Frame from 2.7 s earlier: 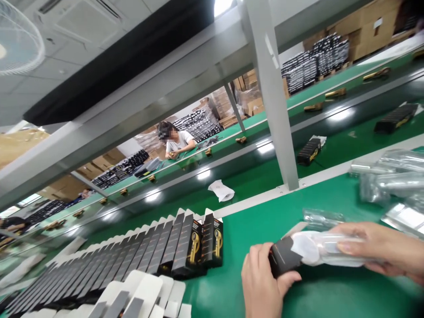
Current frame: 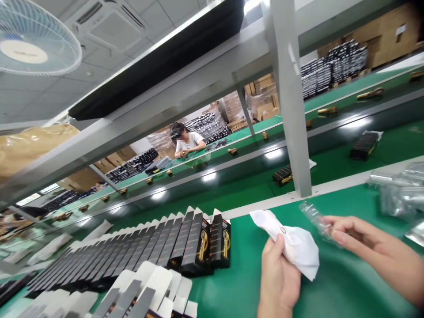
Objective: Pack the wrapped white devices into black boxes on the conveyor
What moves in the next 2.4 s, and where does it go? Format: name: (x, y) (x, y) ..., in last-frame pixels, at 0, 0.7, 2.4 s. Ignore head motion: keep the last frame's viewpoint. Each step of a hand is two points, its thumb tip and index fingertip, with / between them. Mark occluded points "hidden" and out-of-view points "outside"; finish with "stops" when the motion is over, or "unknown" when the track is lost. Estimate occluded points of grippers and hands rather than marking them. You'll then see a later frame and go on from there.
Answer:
wrapped white device: (289, 243) (281, 236) (348, 248)
clear plastic tray: (319, 223) (297, 247) (365, 256)
black product box: (221, 240) (221, 240) (292, 264)
left hand: (280, 232)/(284, 230) (294, 246)/(285, 229) (302, 288)/(277, 254)
right hand: (332, 234)/(331, 237) (303, 264)/(293, 245) (369, 238)/(356, 246)

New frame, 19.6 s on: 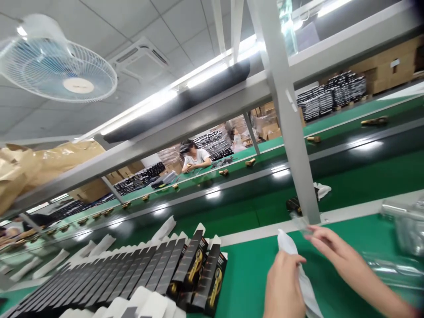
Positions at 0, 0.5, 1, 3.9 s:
wrapped white device: (298, 272) (295, 261) (293, 252) outside
clear plastic tray: (302, 225) (269, 240) (273, 224) outside
right hand: (312, 239)/(310, 246) (277, 245)/(278, 248) (284, 236)/(283, 238) (351, 287)/(346, 288)

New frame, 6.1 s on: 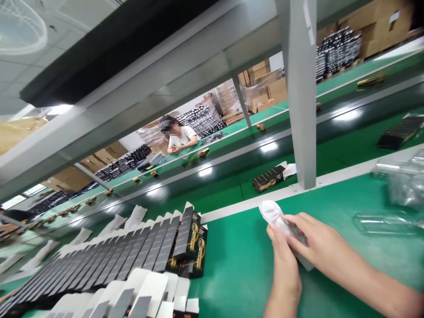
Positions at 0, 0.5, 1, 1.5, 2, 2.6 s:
wrapped white device: (285, 231) (293, 237) (312, 223) (328, 219) (362, 243) (364, 240)
clear plastic tray: (293, 237) (301, 240) (323, 225) (339, 224) (364, 250) (355, 251)
black product box: (187, 232) (187, 232) (188, 227) (259, 216) (310, 261) (318, 261)
left hand: (270, 223)/(287, 219) (298, 236)/(280, 218) (199, 216)/(188, 217) (260, 233)/(247, 216) (327, 284)/(300, 246) (338, 290)/(304, 242)
right hand: (286, 235)/(280, 223) (308, 249)/(295, 219) (322, 228)/(312, 212) (344, 222)/(328, 215) (346, 235)/(347, 234) (348, 258)/(342, 250)

